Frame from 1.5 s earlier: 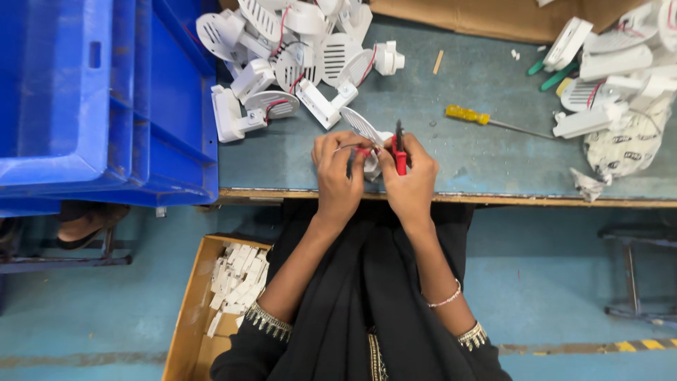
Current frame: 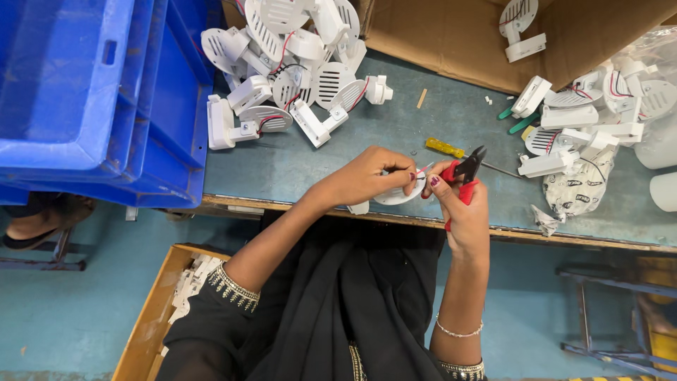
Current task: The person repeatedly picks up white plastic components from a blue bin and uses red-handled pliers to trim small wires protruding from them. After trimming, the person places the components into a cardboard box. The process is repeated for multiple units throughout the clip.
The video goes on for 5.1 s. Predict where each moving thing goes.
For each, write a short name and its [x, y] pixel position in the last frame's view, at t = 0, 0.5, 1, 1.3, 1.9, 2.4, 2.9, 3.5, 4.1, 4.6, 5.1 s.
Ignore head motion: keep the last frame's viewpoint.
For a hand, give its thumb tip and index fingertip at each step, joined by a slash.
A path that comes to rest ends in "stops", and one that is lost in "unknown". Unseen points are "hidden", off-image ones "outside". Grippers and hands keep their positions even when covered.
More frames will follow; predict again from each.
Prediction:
red-handled cutting pliers: [462, 177] [468, 173] [469, 172] [469, 172] [468, 175] [446, 205] [445, 208] [445, 208] [475, 193] [492, 169] [483, 165]
white plastic component with slotted disc and wires: [387, 196] [394, 196] [392, 197] [391, 196] [387, 197] [386, 193] [386, 194] [384, 197] [384, 187] [441, 53] [396, 55]
left hand: [410, 179]/[404, 192] [415, 184]/[416, 190] [417, 183]/[419, 199] [413, 182]/[409, 199] [419, 182]/[422, 191] [416, 177]/[417, 190] [419, 178]/[419, 192] [422, 180]/[420, 194] [410, 161]/[415, 174] outside outside
right hand: [431, 179]/[431, 175] [438, 173]/[439, 173] [438, 177]/[438, 176] [438, 179]/[438, 177] [437, 179]/[436, 180] [429, 210]/[425, 220] [432, 213]/[424, 220] [426, 215]/[427, 226] [453, 188]/[451, 197] [482, 158]/[483, 160] [474, 154]/[476, 154]

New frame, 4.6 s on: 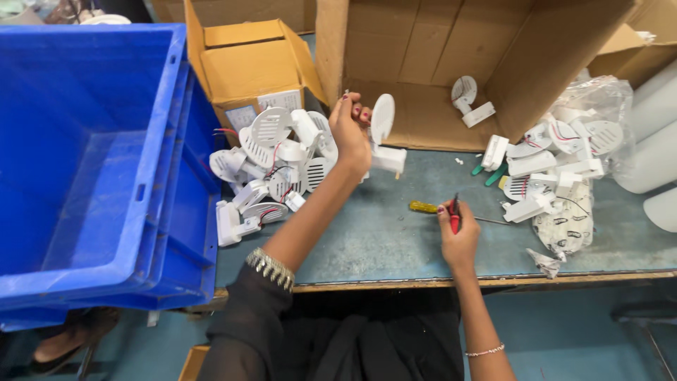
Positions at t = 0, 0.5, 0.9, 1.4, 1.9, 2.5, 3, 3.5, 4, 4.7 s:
red-handled cutting pliers: [455, 216] [446, 214] [454, 216] [457, 209] [441, 217] [409, 221] [418, 230] [423, 228] [416, 224] [418, 234]
white plastic component with slotted disc and wires: [384, 138] [352, 145] stops
white plastic component with slotted disc and wires: [469, 102] [469, 102] [463, 112] [453, 97] [386, 227] [368, 231] [375, 230] [376, 235] [373, 228] [376, 228]
left hand: [348, 100]/[356, 103] [372, 96]/[372, 75] [463, 109]/[457, 116] [457, 95]/[458, 94] [382, 212]/[386, 206] [372, 227]/[374, 220] [381, 228]/[380, 222] [376, 229]/[380, 223] [383, 231]/[385, 226] [385, 225]/[391, 227]
right hand: [442, 209]/[445, 210] [435, 206]/[438, 206] [442, 207]/[442, 209] [444, 202]/[443, 206] [426, 216]/[420, 212] [387, 219]/[390, 213] [398, 225]/[402, 227] [402, 226]/[403, 228] [394, 224]/[395, 228] [394, 225]/[395, 227]

